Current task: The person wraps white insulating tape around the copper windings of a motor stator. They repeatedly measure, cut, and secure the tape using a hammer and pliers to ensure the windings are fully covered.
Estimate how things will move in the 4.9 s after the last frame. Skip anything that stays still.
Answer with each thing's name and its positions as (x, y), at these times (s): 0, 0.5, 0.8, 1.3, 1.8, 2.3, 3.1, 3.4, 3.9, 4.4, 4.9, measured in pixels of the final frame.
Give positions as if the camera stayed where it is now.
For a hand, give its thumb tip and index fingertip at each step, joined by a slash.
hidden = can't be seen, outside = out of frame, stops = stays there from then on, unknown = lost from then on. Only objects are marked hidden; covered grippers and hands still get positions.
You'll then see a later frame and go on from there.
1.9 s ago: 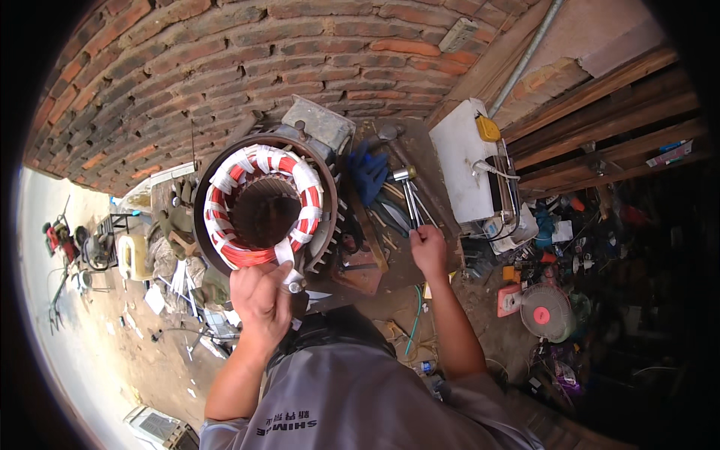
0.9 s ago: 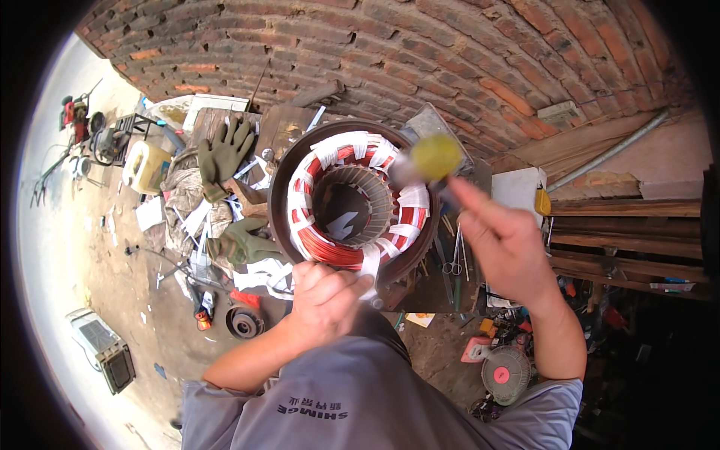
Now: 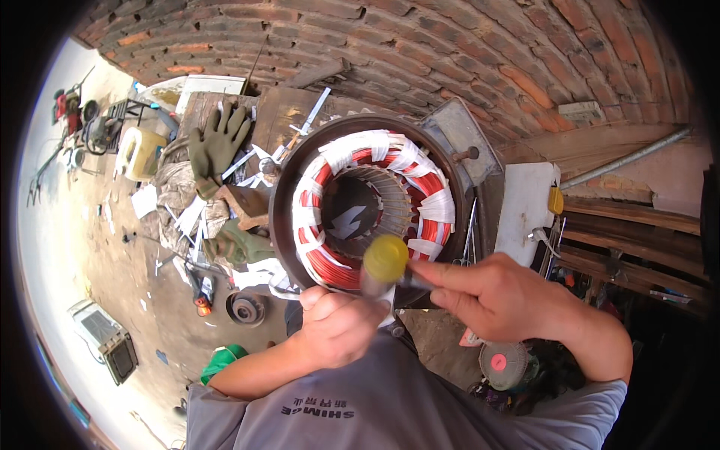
yellow-faced mallet hammer: (403, 273) (413, 163) (409, 164) (396, 218) (514, 230) (403, 286) (432, 300) (453, 222) (403, 222) (460, 264) (464, 257)
white insulating tape strip: (386, 304) (385, 289) (387, 289) (386, 288) (384, 283) (379, 304) (384, 289) (380, 285) (377, 293) (366, 289) (378, 284)
left hand: (364, 328)/(381, 305) (366, 329)/(382, 311) (367, 334)/(382, 310) (366, 336)/(380, 310) (368, 323)/(381, 306) (366, 321)/(378, 306) (365, 321)/(380, 308) (363, 320)/(377, 309) (361, 334)/(376, 316) (349, 320)/(367, 303) (364, 291)/(371, 300)
right hand: (439, 298)/(416, 261) (450, 227)/(424, 193) (443, 235)/(419, 211) (452, 236)/(423, 210) (496, 267)/(482, 233) (434, 302)/(420, 266) (458, 309)/(447, 283) (463, 274)/(458, 235) (453, 249)/(438, 212) (460, 251)/(461, 241) (439, 264)/(420, 261)

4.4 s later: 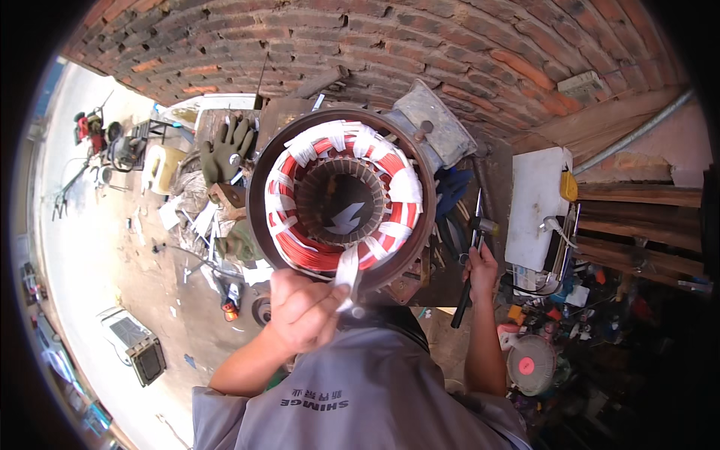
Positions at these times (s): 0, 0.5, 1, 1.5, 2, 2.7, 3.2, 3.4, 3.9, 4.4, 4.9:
white insulating tape strip: (348, 276) (352, 269) (363, 269) (355, 272) (346, 268) (336, 270) (330, 277) (281, 301) (300, 286) (283, 290) (310, 297)
left hand: (333, 308)/(344, 289) (342, 276)/(342, 282) (338, 288)/(340, 265) (339, 279)/(344, 250) (356, 263)/(331, 246) (364, 259)/(353, 239) (378, 255)/(366, 236) (375, 252)/(363, 232) (373, 238)/(349, 217) (372, 223)/(357, 205) (383, 243)/(363, 226)
right hand: (471, 247)/(472, 237) (418, 249)/(403, 249) (363, 266)/(365, 293) (358, 295)/(372, 305) (357, 282)/(364, 285) (317, 281)/(329, 290) (291, 307)/(295, 311) (217, 357)/(232, 364) (285, 354)/(260, 353) (224, 348)/(213, 348) (223, 342)/(231, 344)

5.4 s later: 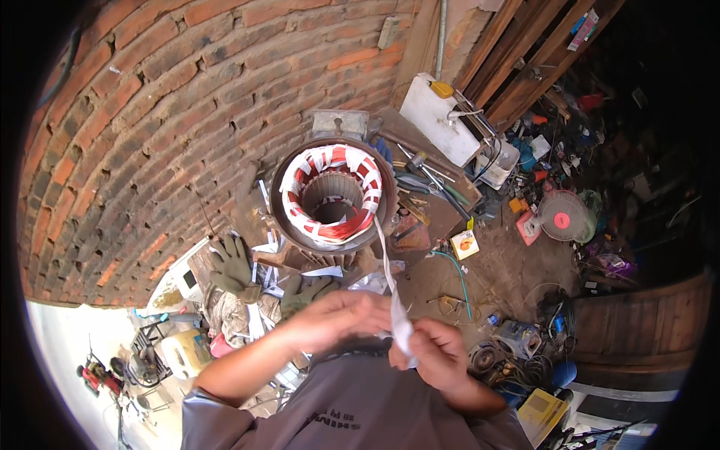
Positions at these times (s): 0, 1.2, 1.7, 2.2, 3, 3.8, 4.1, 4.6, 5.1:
white insulating tape strip: (394, 295) (390, 280) (403, 294) (392, 277) (396, 297) (420, 246) (428, 240) (429, 199) (455, 197)
left hand: (368, 296)/(390, 305) (393, 336)/(382, 329) (394, 291)/(411, 293) (403, 313)/(400, 317) (383, 280)/(398, 282) (421, 300)/(417, 292) (428, 297)/(416, 291) (410, 250)/(402, 243) (481, 224)/(465, 219)
right hand: (409, 340)/(396, 340) (396, 306)/(393, 300) (415, 303)/(399, 319) (398, 286)/(394, 284) (405, 298)/(389, 307) (416, 212)/(412, 215) (431, 203)/(426, 211) (441, 191)/(426, 195) (445, 156)/(439, 177)

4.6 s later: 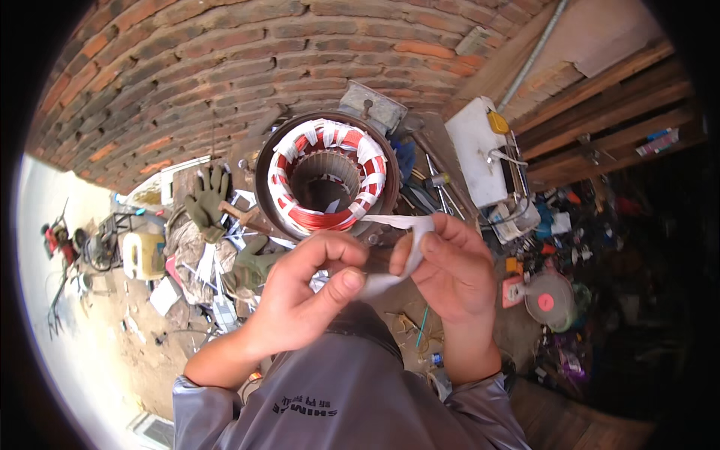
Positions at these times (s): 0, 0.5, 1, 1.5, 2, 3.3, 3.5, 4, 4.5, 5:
white insulating tape strip: (417, 238) (444, 258) (352, 274) (440, 289) (421, 307) (388, 299) (377, 292) (402, 221) (382, 232) (362, 238)
left hand: (367, 285)/(364, 270) (456, 309)/(443, 287) (271, 332)/(269, 329) (434, 348)/(399, 282) outside (358, 302)/(357, 295) (356, 290)/(351, 284) (319, 298)/(304, 277) (303, 288)/(295, 277) (319, 215)/(327, 197)
right hand: (435, 237)/(415, 232) (459, 202)/(439, 224) (469, 185)/(459, 201) (450, 240)/(426, 247) (495, 144)/(494, 139) (404, 290)/(392, 270) (393, 287)/(377, 262) (417, 222)/(419, 221) (394, 237)/(392, 225) (371, 252)/(376, 247)

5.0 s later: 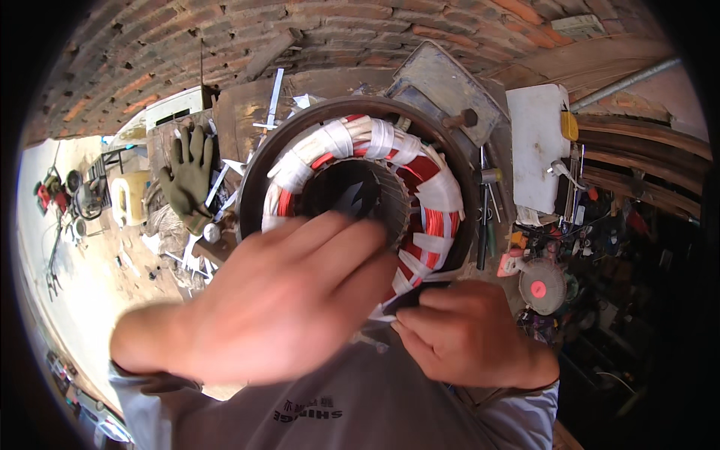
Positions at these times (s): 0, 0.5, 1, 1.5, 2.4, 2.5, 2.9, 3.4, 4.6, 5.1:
white insulating tape strip: (396, 304) (410, 303) (454, 353) (548, 263) (469, 219) (493, 319) (476, 378) (418, 407) (431, 363) (425, 346)
left hand: (346, 295)/(361, 268) (339, 218)/(341, 204) outside unknown
right hand: (406, 328)/(413, 324) (402, 314)/(409, 295) (492, 351)/(476, 362) (532, 294)/(558, 266) (506, 364)/(479, 358) (545, 449)/(524, 437) outside outside (474, 449)/(475, 441) (479, 435)/(474, 429)

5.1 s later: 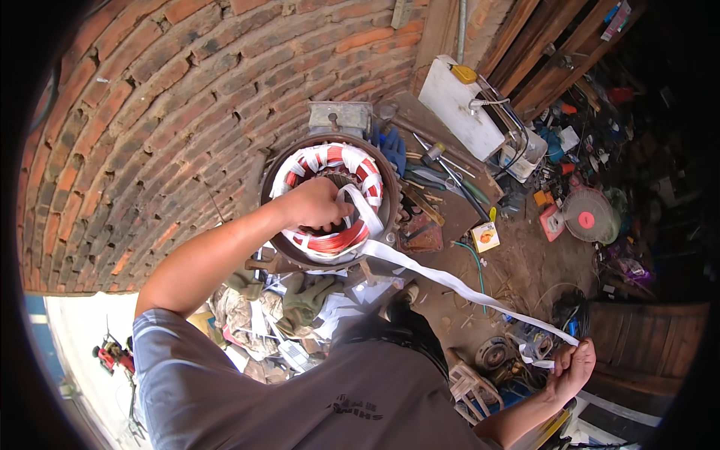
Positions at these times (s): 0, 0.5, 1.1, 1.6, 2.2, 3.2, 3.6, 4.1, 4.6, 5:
yellow-faced mallet hammer: (452, 175) (452, 175) (452, 175) (452, 175) (450, 170) (385, 195) (367, 242) (330, 179) (318, 137) (316, 165)
white insulating tape strip: (448, 279) (440, 277) (353, 247) (363, 249) (352, 259) (373, 251) (381, 269) (378, 264) (381, 268) (386, 272)
left hand: (352, 208)/(336, 220) (326, 205)/(329, 203) (344, 255)/(346, 244) (364, 265)/(373, 263) (356, 274)/(371, 286) (384, 277)/(384, 286) (388, 282)/(393, 291) (390, 291)/(387, 303) (392, 294)/(387, 309) (393, 299)/(392, 310)
right hand: (586, 345)/(577, 345) (563, 334)/(552, 339) (351, 271)/(356, 242) (373, 273)/(367, 272) (456, 180)/(458, 175) (422, 201)/(386, 189) (424, 214)/(383, 215) (391, 184)/(356, 170) (391, 147)/(344, 130) (388, 174)/(347, 161)

